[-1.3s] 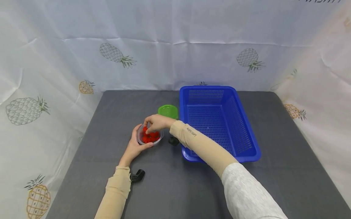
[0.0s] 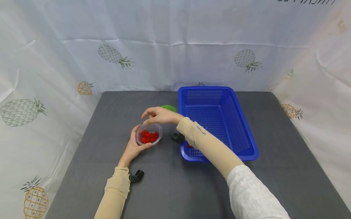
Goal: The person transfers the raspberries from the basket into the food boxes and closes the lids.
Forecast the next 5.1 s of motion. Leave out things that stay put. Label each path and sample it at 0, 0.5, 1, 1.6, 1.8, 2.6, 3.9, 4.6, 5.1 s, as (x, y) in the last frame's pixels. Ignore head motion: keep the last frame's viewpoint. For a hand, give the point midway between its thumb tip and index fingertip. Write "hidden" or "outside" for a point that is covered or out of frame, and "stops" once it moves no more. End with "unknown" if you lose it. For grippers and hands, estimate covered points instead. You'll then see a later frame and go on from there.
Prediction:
red raspberry: hidden (189, 141) (189, 141) (189, 141) (189, 141) (189, 141) (188, 141) (190, 138) (190, 133)
right hand: (141, 122) (153, 113) (171, 110) (185, 117) (189, 120) (190, 133) (189, 144) (190, 142) (190, 137)

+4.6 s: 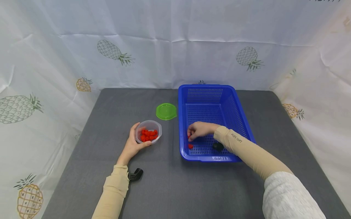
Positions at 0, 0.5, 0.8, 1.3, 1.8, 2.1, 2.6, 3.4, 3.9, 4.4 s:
red raspberry: (189, 137) (189, 133) (190, 130) (190, 124) (187, 118) (182, 115) (171, 111) (150, 113) (141, 117) (139, 120)
right hand: (190, 141) (190, 136) (191, 133) (190, 126) (186, 121) (182, 118) (170, 113) (148, 116) (139, 120) (137, 122)

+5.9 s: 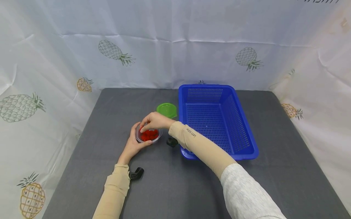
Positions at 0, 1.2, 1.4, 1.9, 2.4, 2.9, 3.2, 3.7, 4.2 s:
right hand: (139, 131) (136, 125) (138, 120) (150, 113) (165, 113) (179, 117) (185, 121) (188, 129) (189, 139)

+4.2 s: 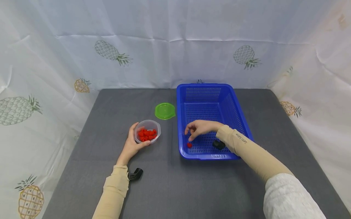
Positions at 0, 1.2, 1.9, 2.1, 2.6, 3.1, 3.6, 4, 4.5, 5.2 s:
red raspberry: (189, 145) (189, 145) (189, 144) (189, 143) (189, 138) (190, 136) (191, 131) (188, 124) (178, 117) (156, 112)
right hand: (187, 138) (190, 147) (191, 146) (191, 145) (191, 140) (192, 137) (192, 132) (189, 126) (179, 118) (157, 114)

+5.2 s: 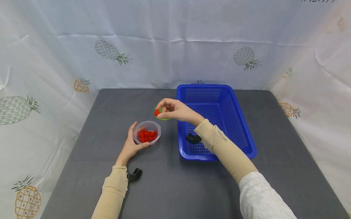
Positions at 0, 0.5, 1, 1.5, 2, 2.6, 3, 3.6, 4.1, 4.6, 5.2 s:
red raspberry: (157, 113) (146, 118) (141, 126) (144, 128) (143, 127) (143, 126) (142, 128) (142, 132) hidden hidden hidden
left hand: (141, 133) (142, 134) (142, 133) (141, 133) (142, 134) (142, 133) (142, 134) (140, 133) (136, 128) (140, 125) (137, 125)
right hand: (157, 114) (145, 119) (140, 126) (143, 129) (141, 128) (142, 128) (142, 129) (141, 128) (140, 124) (165, 113) (217, 107)

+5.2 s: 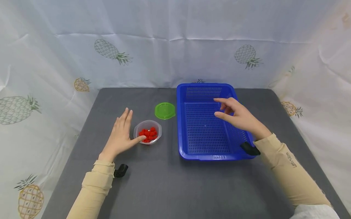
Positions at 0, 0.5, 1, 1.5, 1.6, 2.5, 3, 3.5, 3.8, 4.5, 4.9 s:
left hand: (136, 124) (133, 124) (131, 125) (137, 128) (139, 128) (146, 132) (144, 133) stops
right hand: (216, 107) (249, 117) (257, 121) (238, 118) (233, 117) (195, 116) (174, 104) (158, 95) (154, 96) (158, 101) (164, 105)

